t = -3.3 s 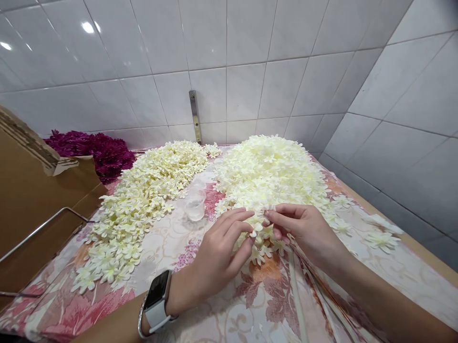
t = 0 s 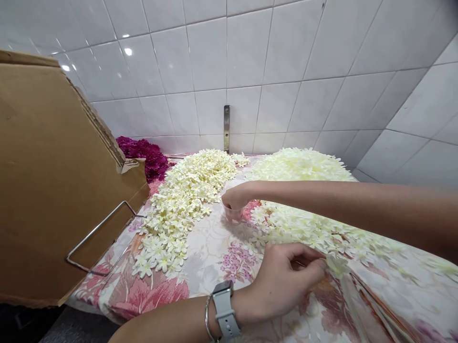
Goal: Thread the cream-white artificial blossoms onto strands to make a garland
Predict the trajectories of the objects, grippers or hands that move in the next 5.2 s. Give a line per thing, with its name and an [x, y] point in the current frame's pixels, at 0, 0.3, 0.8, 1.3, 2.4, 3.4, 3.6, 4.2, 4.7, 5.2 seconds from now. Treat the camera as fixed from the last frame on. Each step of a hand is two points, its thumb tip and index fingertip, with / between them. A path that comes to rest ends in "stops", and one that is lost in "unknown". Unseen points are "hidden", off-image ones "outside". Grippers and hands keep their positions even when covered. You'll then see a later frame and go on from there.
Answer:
garland strand with cream-white blossoms: [333, 263] [333, 266] [335, 270] [337, 273] [339, 264] [308, 235] [306, 235] [299, 238] [306, 235] [306, 236]
left hand: [324, 266]/[338, 274] [324, 266]/[336, 269] [324, 271]/[336, 274] [327, 274]/[338, 281] [338, 261]/[337, 276] [313, 235]/[306, 236] [307, 234]/[301, 234] [294, 222]/[291, 227] [308, 234]/[298, 230] [310, 233]/[300, 232]
right hand: [214, 205]/[217, 204] [216, 210]/[218, 206] [213, 198]/[212, 193] [229, 206]/[234, 206] outside [308, 231]/[311, 238] [309, 232]/[308, 237] [324, 215]/[319, 208] [313, 231]/[313, 227] [312, 232]/[308, 238]

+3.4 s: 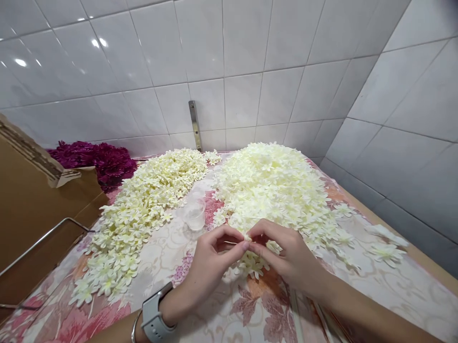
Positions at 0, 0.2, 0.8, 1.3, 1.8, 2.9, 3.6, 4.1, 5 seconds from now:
left hand: [252, 244]/[248, 244] [248, 242]/[244, 242] [238, 230]/[236, 235] [248, 242]/[241, 238] [248, 241]/[243, 240] [243, 240]/[237, 242] [242, 241]/[237, 244] [248, 244]/[244, 243] [244, 240]/[241, 236]
right hand: [249, 239]/[252, 247] [249, 240]/[249, 245] [264, 220]/[261, 213] [253, 239]/[251, 236] [253, 240]/[248, 247] [250, 237]/[249, 247] [262, 224]/[260, 231] [250, 238]/[249, 247] [249, 239]/[250, 250]

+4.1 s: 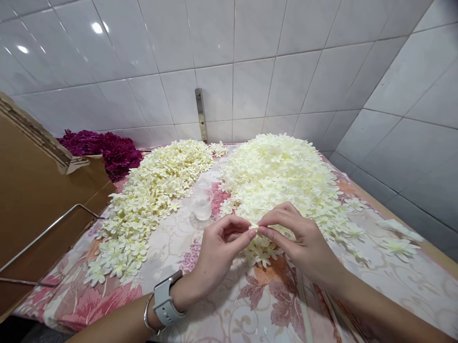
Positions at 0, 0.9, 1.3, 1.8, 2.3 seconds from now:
right hand: [260, 227]/[258, 235] [259, 227]/[259, 239] [260, 231]/[266, 245] [259, 232]/[273, 253] [268, 232]/[266, 253]

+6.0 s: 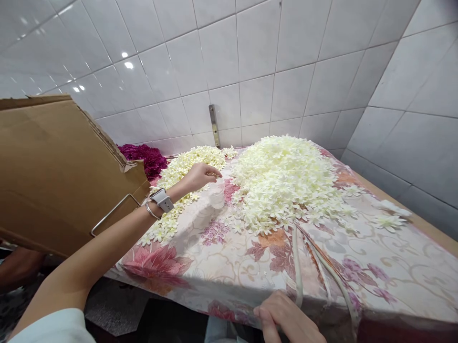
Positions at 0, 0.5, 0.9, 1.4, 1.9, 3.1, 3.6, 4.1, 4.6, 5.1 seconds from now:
garland strand with cream-white blossoms: hidden hidden hidden [257, 185] [252, 203] [256, 201] [258, 202] stops
left hand: [219, 180]/[222, 179] [220, 178]/[221, 171] [220, 184]/[222, 184] [258, 189]/[258, 184] [255, 206]/[249, 191] [252, 201]/[255, 200] [256, 201]/[257, 205] [251, 197]/[250, 205] [258, 204]/[257, 208] [257, 202]/[254, 208]

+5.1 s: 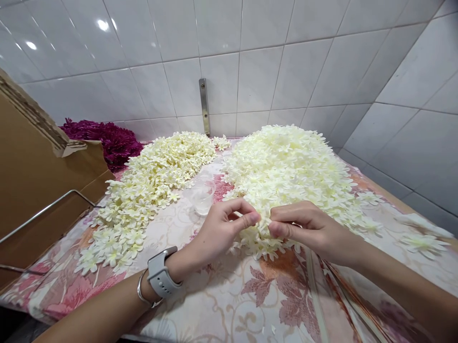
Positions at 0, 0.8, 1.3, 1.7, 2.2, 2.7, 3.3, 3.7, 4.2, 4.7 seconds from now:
left hand: [263, 216]/[258, 225] [264, 219]/[261, 223] [271, 229]/[265, 218] [257, 221]/[264, 219] [249, 210]/[253, 214] [252, 218]/[253, 208] [260, 217]/[261, 215] [263, 217]/[263, 219] [256, 215]/[254, 222] [251, 211]/[253, 216]
right hand: [264, 225]/[291, 243] [265, 221]/[281, 241] [265, 221]/[288, 239] [263, 222]/[286, 239] [272, 215]/[295, 234] [276, 216]/[294, 234] [272, 217]/[291, 237] [267, 221]/[296, 239] [272, 220]/[298, 234] [275, 211]/[306, 226]

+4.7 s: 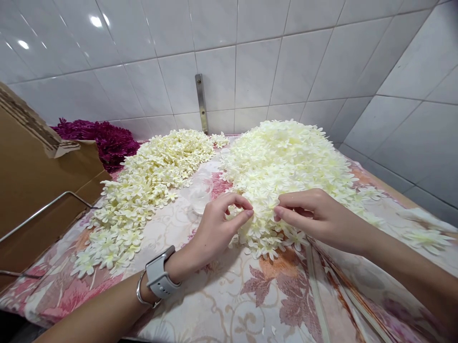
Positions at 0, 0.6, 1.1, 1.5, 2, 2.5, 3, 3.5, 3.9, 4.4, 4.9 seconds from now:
left hand: [250, 209]/[251, 215] [239, 202]/[249, 192] [249, 203]/[249, 210] [257, 210]/[250, 213] [258, 214]/[253, 212] [259, 211]/[251, 203] [264, 217]/[268, 217] [260, 210]/[264, 219] [266, 214]/[267, 218] [263, 215]/[265, 218] [261, 214]/[263, 223]
right hand: [274, 209]/[306, 224] [276, 205]/[304, 220] [275, 205]/[302, 222] [275, 207]/[303, 224] [283, 211]/[311, 222] [267, 213]/[272, 231] [268, 206]/[272, 225] [266, 211]/[268, 226] [266, 213]/[269, 223] [268, 212]/[275, 226] [267, 213]/[267, 211]

